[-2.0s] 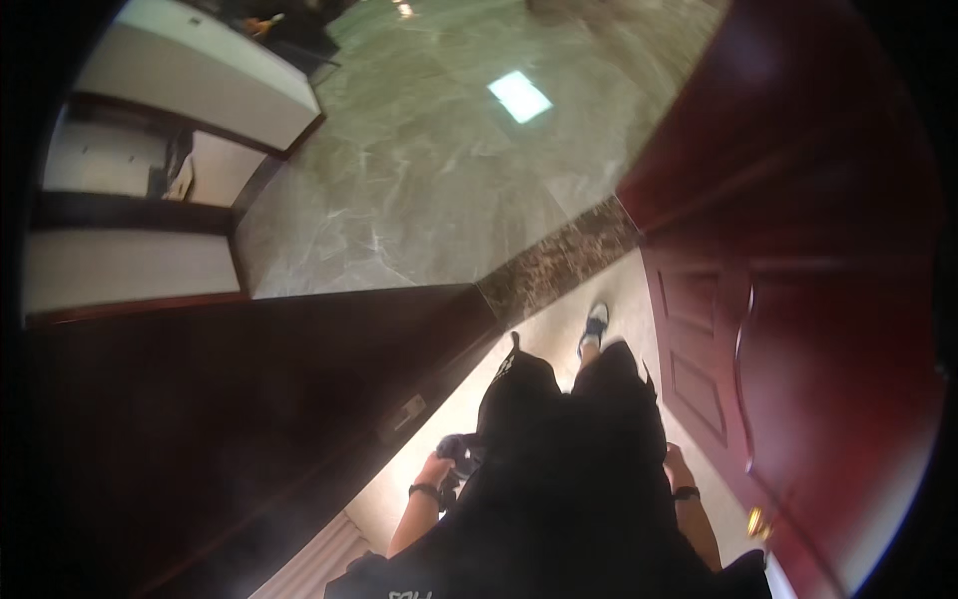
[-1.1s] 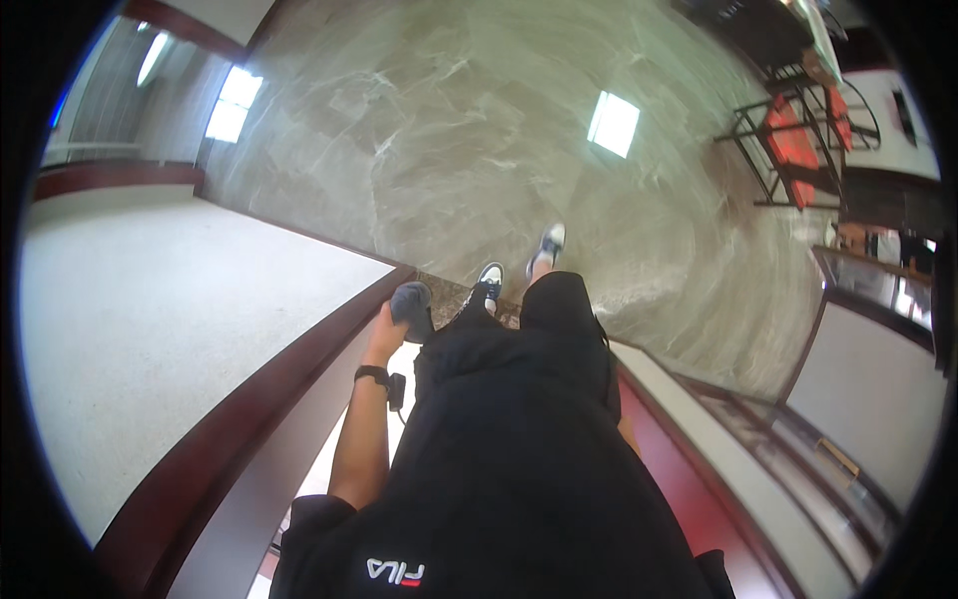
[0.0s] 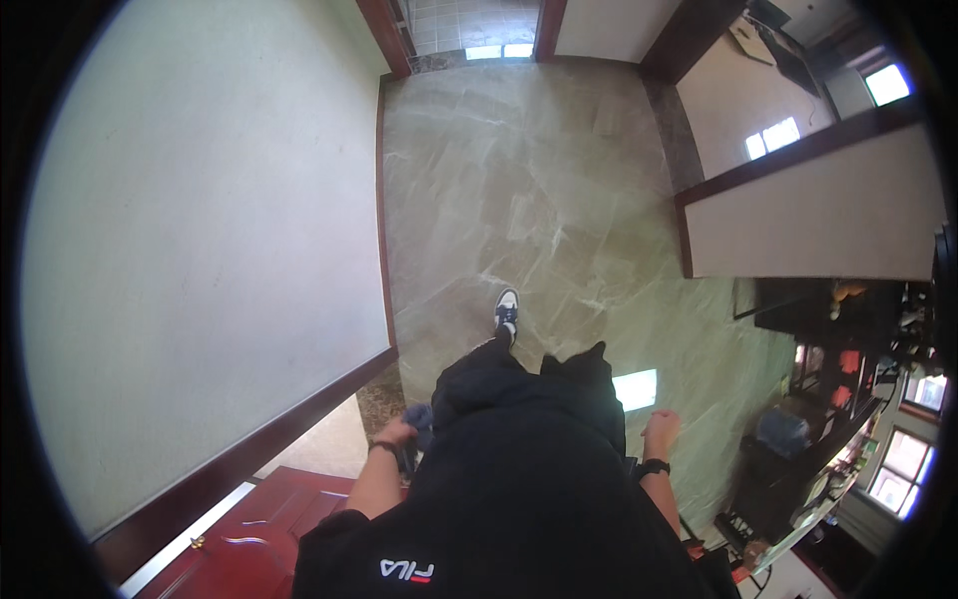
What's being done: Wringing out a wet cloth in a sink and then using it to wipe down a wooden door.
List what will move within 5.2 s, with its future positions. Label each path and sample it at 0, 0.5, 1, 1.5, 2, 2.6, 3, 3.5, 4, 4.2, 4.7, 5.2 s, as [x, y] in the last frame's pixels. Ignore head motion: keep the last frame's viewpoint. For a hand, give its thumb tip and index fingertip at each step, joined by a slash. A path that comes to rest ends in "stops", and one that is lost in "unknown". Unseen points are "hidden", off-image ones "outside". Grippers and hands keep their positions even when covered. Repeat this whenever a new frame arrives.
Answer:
pink and gray cloth: [419, 425] [422, 245] [474, 278] [409, 124] outside outside outside outside outside outside outside outside
left hand: [415, 431]/[415, 419] [420, 229]/[407, 216] [484, 238]/[474, 240] [412, 72]/[402, 79] outside outside outside outside outside outside outside outside
right hand: [658, 416]/[654, 415] [666, 316]/[661, 318] [668, 103]/[669, 108] [602, 43]/[605, 52] [582, 20]/[581, 29] [560, 11]/[550, 16] outside outside outside outside outside outside

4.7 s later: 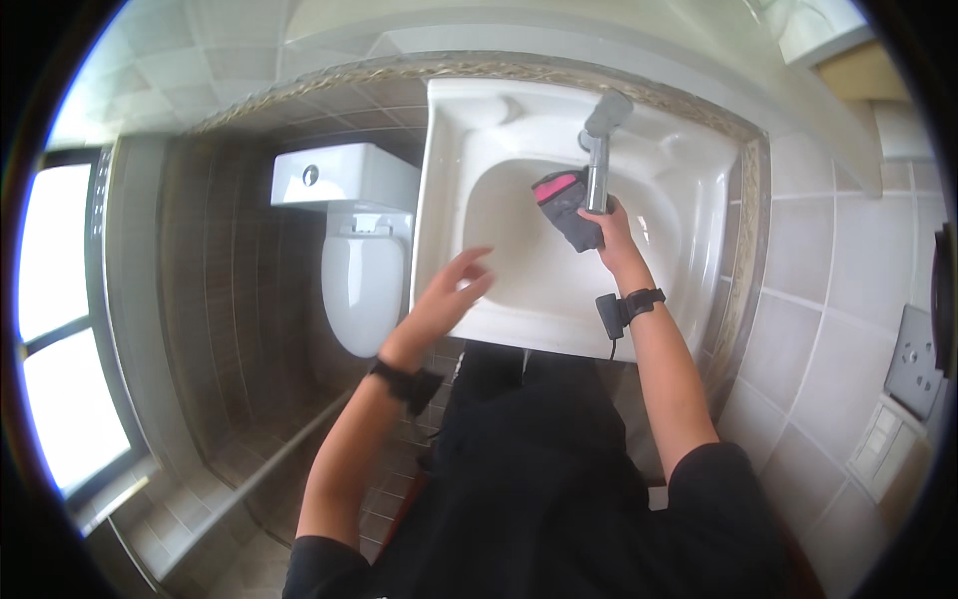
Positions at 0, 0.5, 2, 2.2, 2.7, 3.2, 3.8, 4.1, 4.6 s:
pink and gray cloth: [569, 205] [562, 211] [540, 206] [546, 245] [527, 247] [565, 252] [562, 257] [549, 259] [519, 270]
left hand: [492, 276]/[489, 248] [532, 191]/[543, 194] [557, 205]/[553, 206] [543, 223]/[543, 229] [515, 223]/[521, 227] [542, 238]/[557, 217] [552, 244]/[540, 256] [525, 235]/[526, 253] [513, 289]/[517, 283]
right hand: [581, 210]/[591, 192] [599, 215]/[601, 208] [567, 214]/[560, 210] [560, 223]/[554, 219] [570, 233]/[572, 216] [568, 233]/[569, 228] [599, 253]/[591, 244] [616, 256]/[604, 256] [523, 258]/[519, 277]

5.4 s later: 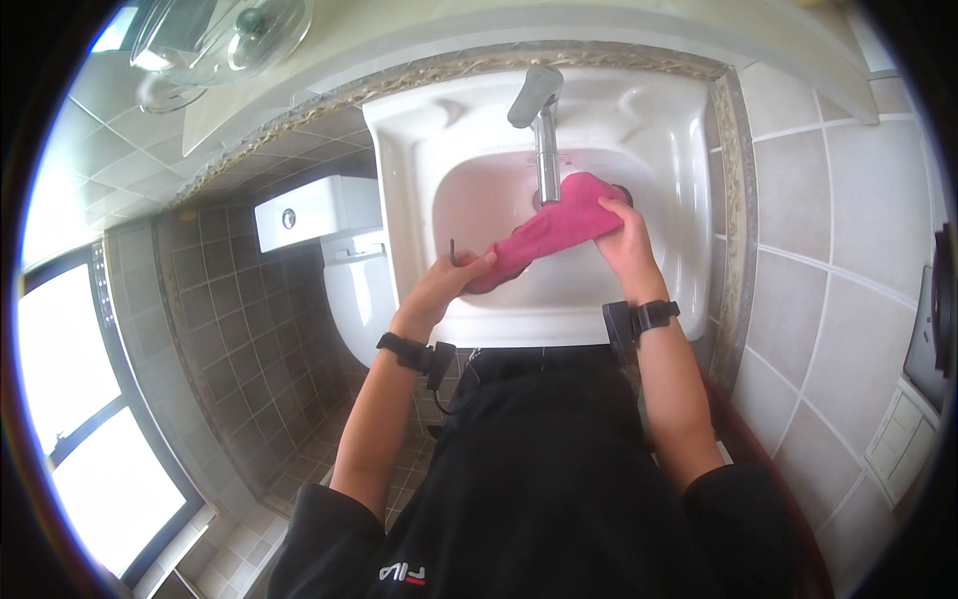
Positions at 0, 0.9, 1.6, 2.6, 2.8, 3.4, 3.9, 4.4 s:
pink and gray cloth: [551, 229] [533, 218] [544, 228] [558, 217] [561, 216] [537, 203] [529, 240] [556, 213]
chrome faucet lever: [534, 94] [534, 94] [534, 94] [550, 91] stops
left hand: [491, 260]/[484, 270] [511, 185]/[528, 184] [539, 188]/[543, 202] [543, 184]/[563, 185] [543, 182]/[564, 183] [555, 191]/[545, 193] [521, 204]/[527, 214] [547, 202]/[552, 198]
right hand: [605, 201]/[594, 181] [558, 196]/[554, 188] [546, 187]/[537, 194] [575, 107]/[565, 138] [620, 151]/[601, 156] [558, 186]/[546, 187] [542, 204]/[531, 219] [578, 196]/[555, 189]

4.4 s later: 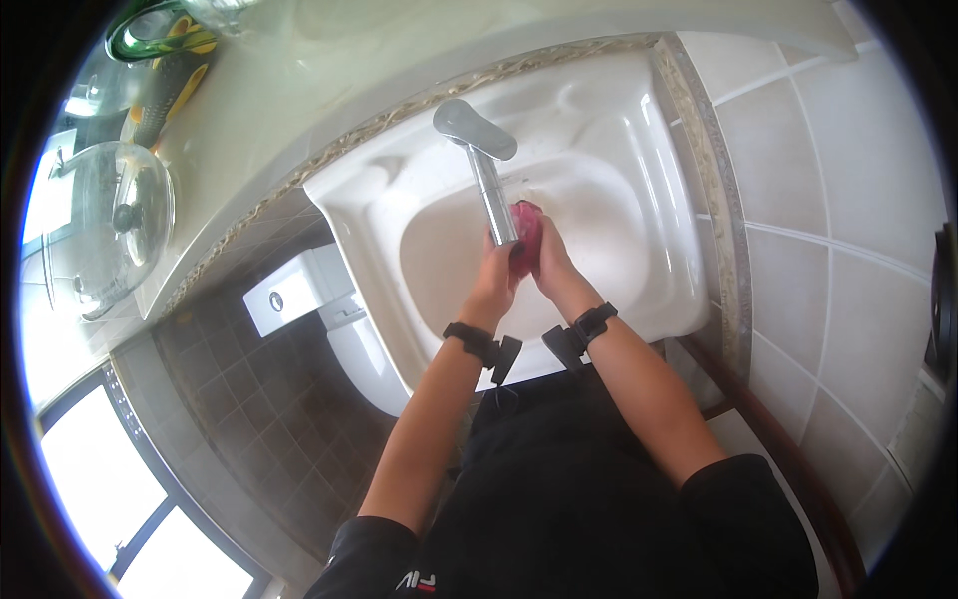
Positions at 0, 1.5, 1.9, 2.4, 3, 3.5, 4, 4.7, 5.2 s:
pink and gray cloth: [522, 237] [498, 261] [502, 252] [508, 256] [512, 257] [509, 253] [510, 254] [507, 246] [524, 241]
left hand: [507, 231]/[513, 223] [480, 222]/[494, 221] [494, 226]/[503, 233] [513, 225]/[505, 212] [513, 239]/[517, 240] [487, 227]/[507, 218] [508, 221]/[516, 225] [493, 225]/[505, 215] [510, 206]/[523, 207]
right hand: [540, 211]/[516, 209] [503, 222]/[493, 210] [508, 224]/[495, 224] [520, 222]/[507, 223] [527, 232]/[516, 247] [515, 215]/[505, 213] [523, 212]/[514, 216] [518, 213]/[510, 213] [501, 143]/[493, 154]

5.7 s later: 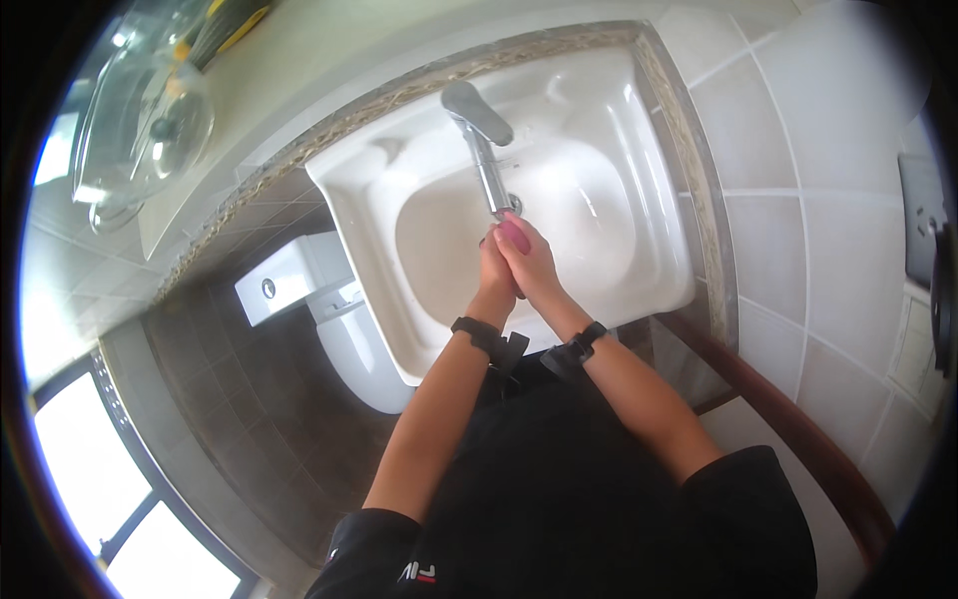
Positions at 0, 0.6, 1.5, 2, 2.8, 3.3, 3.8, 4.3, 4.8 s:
pink and gray cloth: [512, 240] [536, 277] [497, 279] [500, 275] [508, 259] [505, 239] [504, 218] [500, 239] [505, 252]
left hand: [490, 225]/[511, 225] [521, 241]/[532, 254] [491, 271]/[485, 253] [503, 280]/[482, 248] [519, 258]/[506, 247] [498, 223]/[497, 216] [484, 195]/[499, 198] [476, 215]/[488, 214] [492, 220]/[497, 227]
right hand: [499, 235]/[506, 214] [543, 239]/[534, 248] [528, 264]/[521, 254] [504, 243]/[487, 248] [517, 236]/[502, 249] [523, 210]/[528, 225] [530, 132]/[510, 128] [497, 206]/[496, 201] [506, 216]/[495, 228]

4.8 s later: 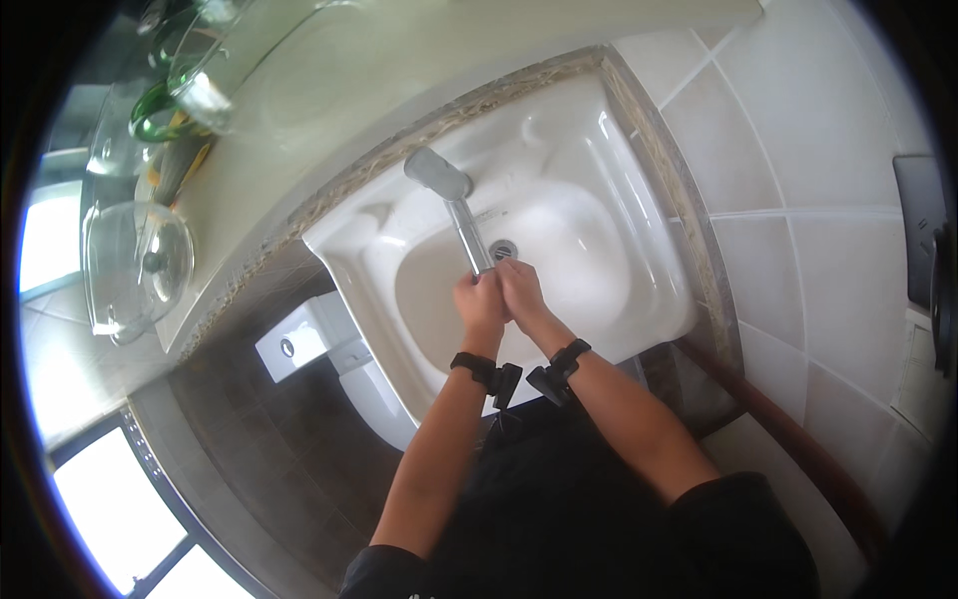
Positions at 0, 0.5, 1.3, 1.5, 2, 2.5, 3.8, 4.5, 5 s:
pink and gray cloth: [503, 299] [490, 289] [496, 291] [499, 284] [502, 301] [499, 300] [559, 315] [496, 358] [497, 346]
left hand: [486, 269]/[493, 275] [473, 276]/[473, 271] [478, 263]/[494, 265] [471, 257]/[484, 257] [471, 274]/[484, 276] [479, 287]/[491, 297] [545, 302]/[537, 274] [433, 388]/[445, 351] [447, 377]/[435, 369]
right hand: [498, 263]/[490, 277] [492, 253]/[487, 257] [515, 234]/[505, 232] [474, 185]/[461, 200] [510, 263]/[504, 260] [492, 294]/[494, 297] [551, 294]/[540, 288] [534, 297]/[545, 265] [535, 292]/[555, 278]

